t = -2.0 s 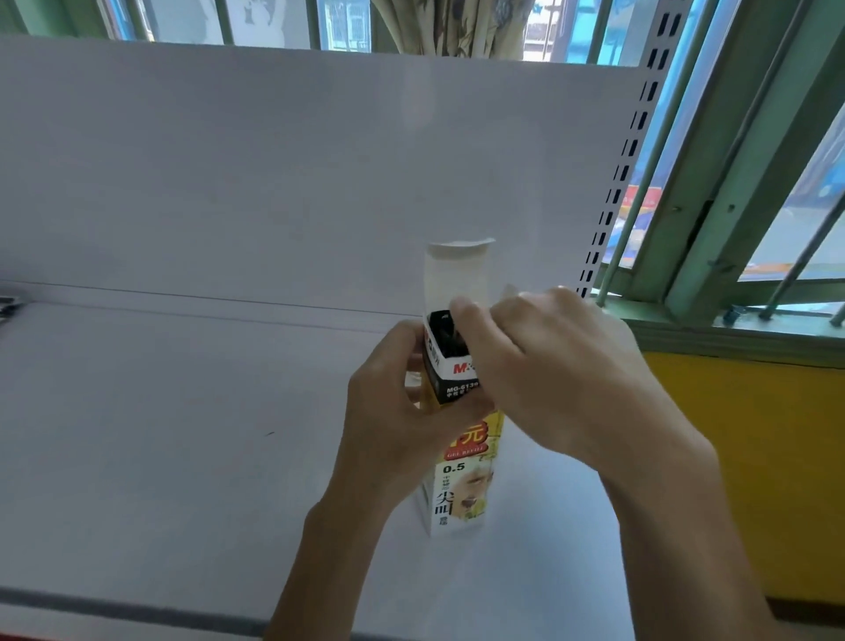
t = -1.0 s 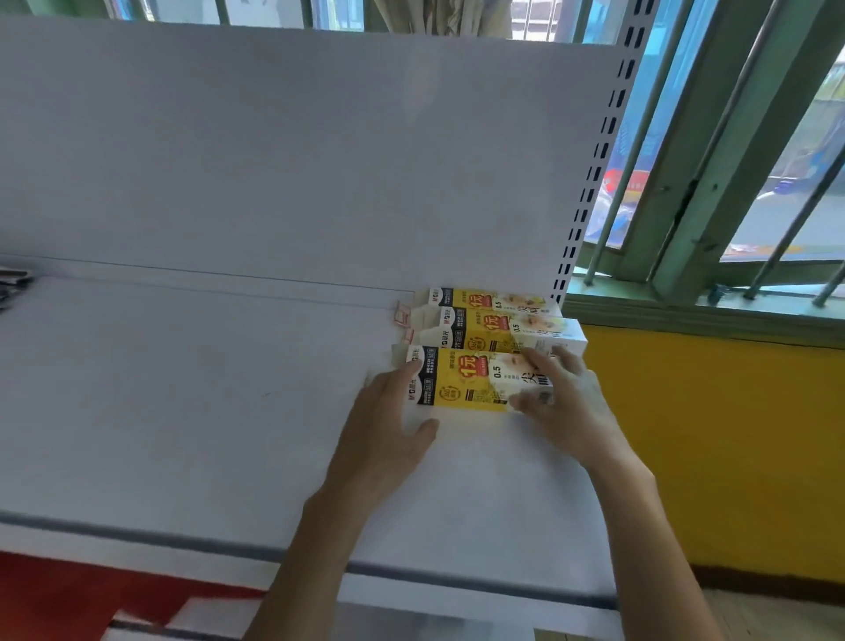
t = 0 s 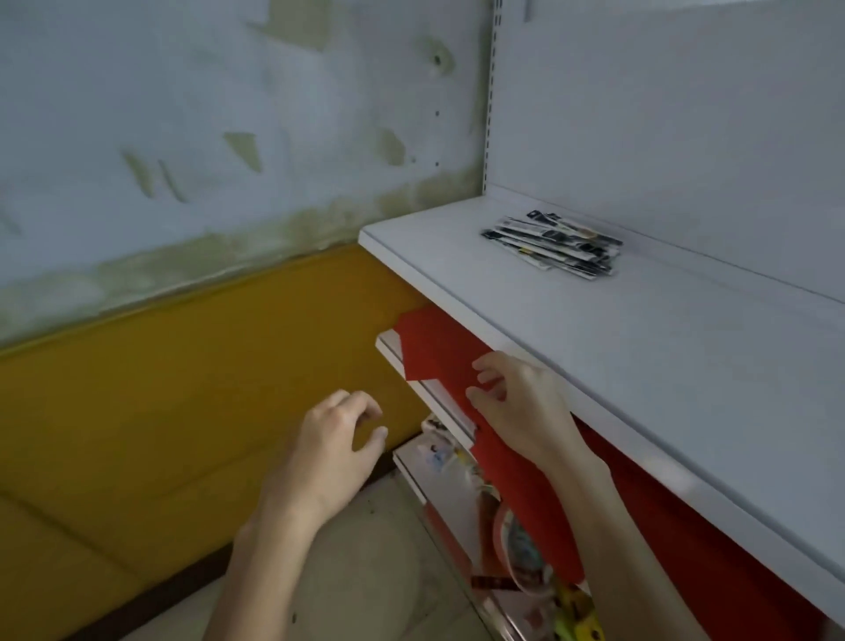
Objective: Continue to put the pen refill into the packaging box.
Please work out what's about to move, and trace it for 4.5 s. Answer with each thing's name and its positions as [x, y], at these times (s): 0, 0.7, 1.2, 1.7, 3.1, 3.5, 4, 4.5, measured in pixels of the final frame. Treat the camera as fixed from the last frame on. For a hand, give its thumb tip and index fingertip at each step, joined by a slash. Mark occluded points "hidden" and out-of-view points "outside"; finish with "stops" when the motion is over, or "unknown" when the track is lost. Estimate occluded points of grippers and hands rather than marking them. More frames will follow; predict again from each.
pen refill packet with bent black tab: hidden hidden hidden hidden [473, 194] [470, 210] [511, 218] [722, 351]
bunch of pen refill packets: hidden hidden hidden hidden [466, 180] [466, 207] [483, 214] [600, 327]
left hand: [386, 418]/[385, 407] [472, 270]/[474, 262] [505, 249]/[513, 243] [483, 235]/[495, 226] [474, 181]/[473, 174] [477, 187]/[487, 187] [498, 189]/[500, 185] [656, 276]/[665, 290]
right hand: [469, 385]/[470, 358] [507, 257]/[510, 247] [530, 253]/[536, 248] [508, 245]/[514, 244] [460, 205]/[482, 190] [469, 204]/[461, 202] [510, 230]/[503, 227] [713, 368]/[720, 350]

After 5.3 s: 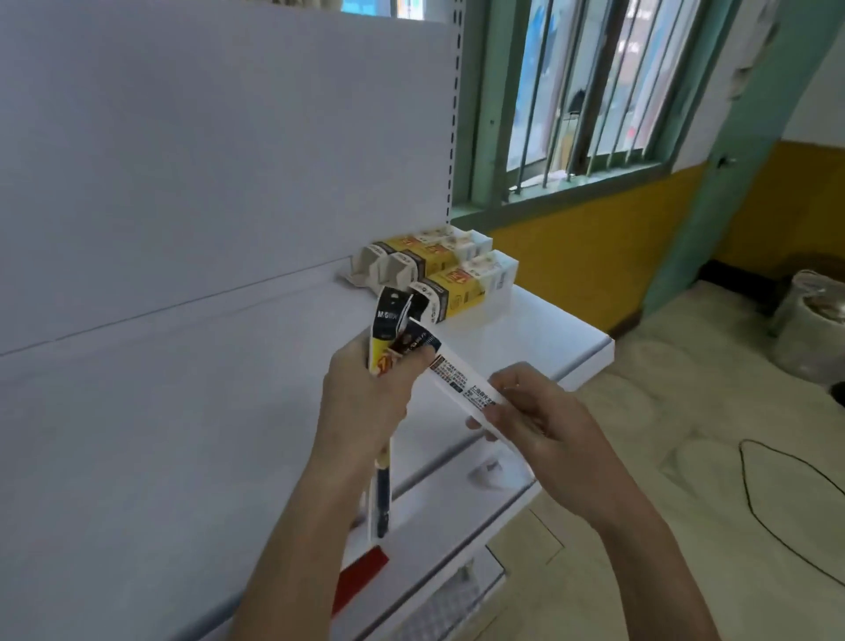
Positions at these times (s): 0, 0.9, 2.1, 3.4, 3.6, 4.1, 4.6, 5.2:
yellow and white refill box: [438, 258] [425, 262] [461, 292] [524, 286] [506, 296] [469, 294] [470, 303] [472, 307]
pen refill packet with bent black tab: [462, 382] [438, 231] [493, 280] [551, 121] [448, 252] [406, 311] hidden hidden
bunch of pen refill packets: [383, 412] [383, 292] [385, 339] [429, 317] [432, 321] [414, 328] [418, 328] [423, 320]
left hand: [427, 344]/[416, 364] [355, 257]/[367, 248] [436, 307]/[411, 276] [488, 298]/[445, 316] [492, 300]/[444, 311] [410, 280]/[417, 288] [375, 312]/[394, 302] [448, 314]/[436, 303]
right hand: [486, 404]/[481, 402] [445, 251]/[437, 233] [487, 320]/[466, 264] [516, 149]/[487, 151] [446, 279]/[422, 246] [483, 325]/[459, 270] [473, 331]/[451, 277] [474, 338]/[448, 281]

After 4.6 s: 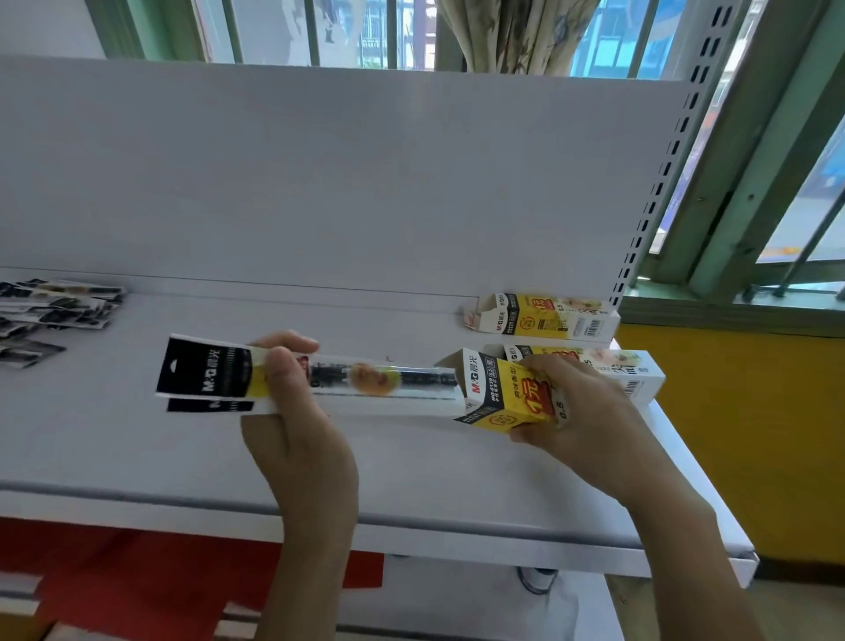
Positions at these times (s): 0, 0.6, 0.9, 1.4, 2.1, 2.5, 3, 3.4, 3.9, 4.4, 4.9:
yellow and white refill box: [511, 394] [504, 398] [506, 396] [514, 403] [587, 423] [565, 377] [539, 376] stops
bunch of pen refill packets: [317, 379] [404, 381] [420, 396] [440, 403] [502, 428] [488, 390] [488, 390] hidden hidden hidden hidden
left hand: [268, 347]/[307, 347] [439, 389]/[430, 372] [414, 388]/[416, 357] [456, 417]/[450, 359] [541, 446]/[530, 378] [505, 406]/[487, 355] [191, 479]/[189, 460] outside outside outside outside
right hand: [505, 425]/[512, 357] [499, 432]/[504, 360] [505, 430]/[510, 360] [509, 438]/[513, 366] [565, 433]/[558, 374] [547, 387]/[539, 333] [273, 410]/[258, 380] outside outside outside outside

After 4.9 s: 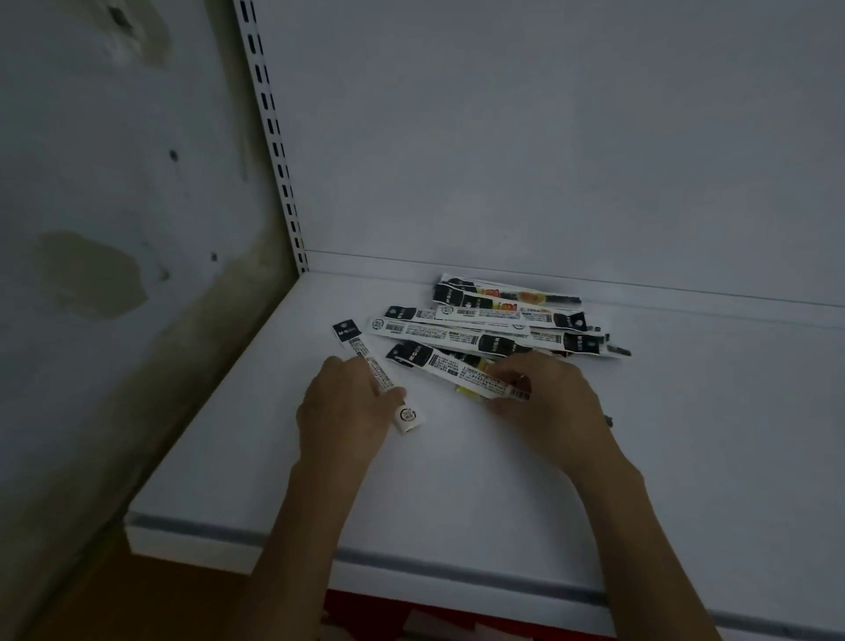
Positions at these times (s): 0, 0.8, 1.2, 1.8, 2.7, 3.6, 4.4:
single pen refill packet: [475, 377] [509, 328] [555, 346] [558, 368] outside outside hidden
bunch of pen refill packets: [378, 375] [406, 335] [465, 344] [424, 354] outside outside outside
left hand: [403, 380]/[372, 378] [410, 360]/[397, 369] [486, 396]/[443, 389] [432, 358]/[436, 368] outside outside outside
right hand: [487, 393]/[485, 359] [525, 344]/[521, 365] [575, 367]/[569, 389] [574, 390]/[568, 415] outside outside outside

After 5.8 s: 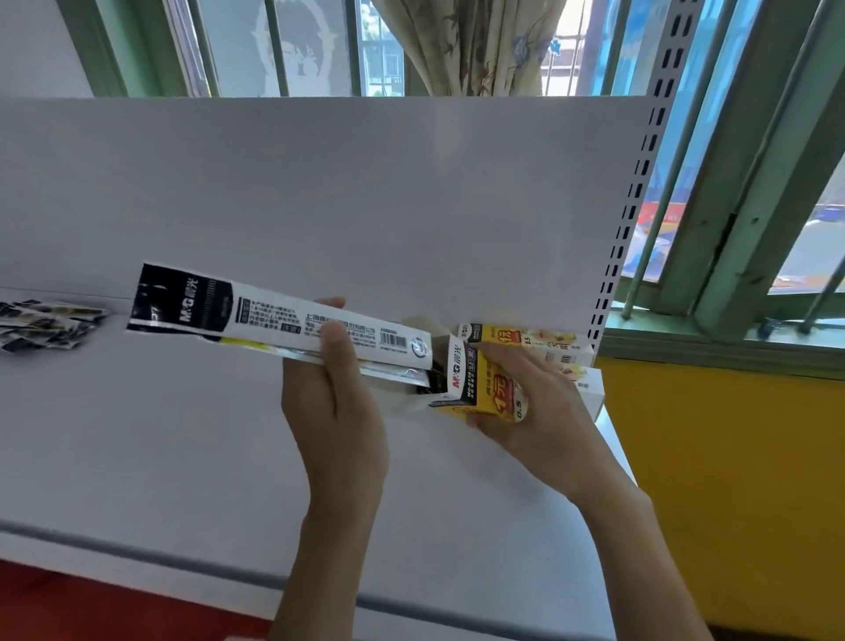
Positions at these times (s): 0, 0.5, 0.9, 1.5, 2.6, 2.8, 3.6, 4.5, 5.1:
yellow and white refill box: [491, 381] [483, 386] [501, 375] [524, 425] hidden hidden hidden hidden hidden
bunch of pen refill packets: [284, 328] [370, 341] [442, 367] hidden hidden hidden hidden hidden hidden
left hand: [329, 318]/[348, 296] [436, 356]/[407, 341] [380, 336]/[385, 324] [402, 431]/[403, 413] outside outside outside outside outside
right hand: [465, 413]/[464, 339] [459, 414]/[458, 340] [478, 408]/[484, 328] [489, 435]/[483, 378] outside outside outside outside outside

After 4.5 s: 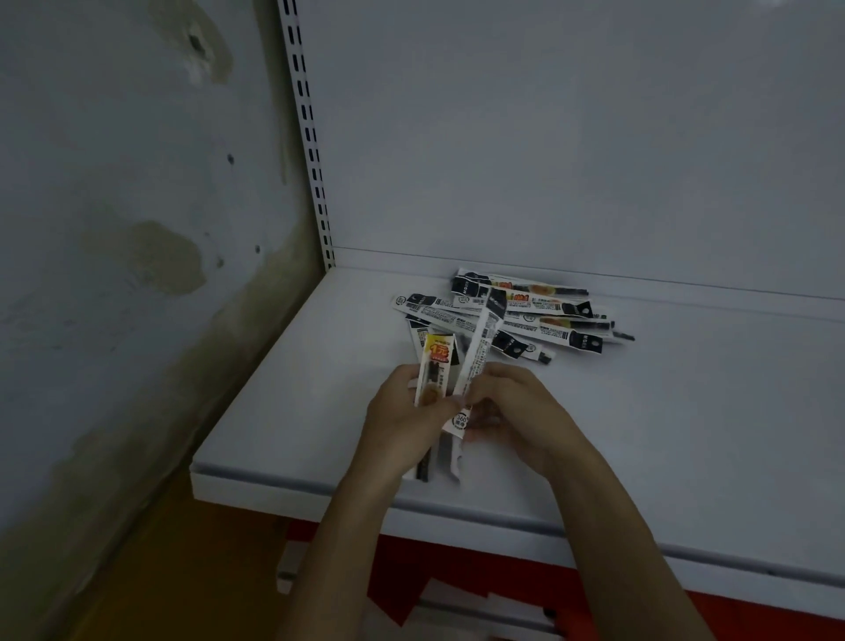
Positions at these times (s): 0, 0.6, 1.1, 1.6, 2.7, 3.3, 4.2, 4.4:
single pen refill packet: [475, 363] [549, 350] [706, 385] outside outside outside hidden outside
bunch of pen refill packets: [430, 397] [468, 400] [559, 334] outside outside outside outside outside
left hand: [461, 394]/[448, 369] [493, 455]/[464, 358] [552, 369]/[555, 370] outside outside outside outside outside
right hand: [463, 400]/[454, 394] [528, 361]/[518, 381] [700, 421]/[674, 434] outside outside outside unknown

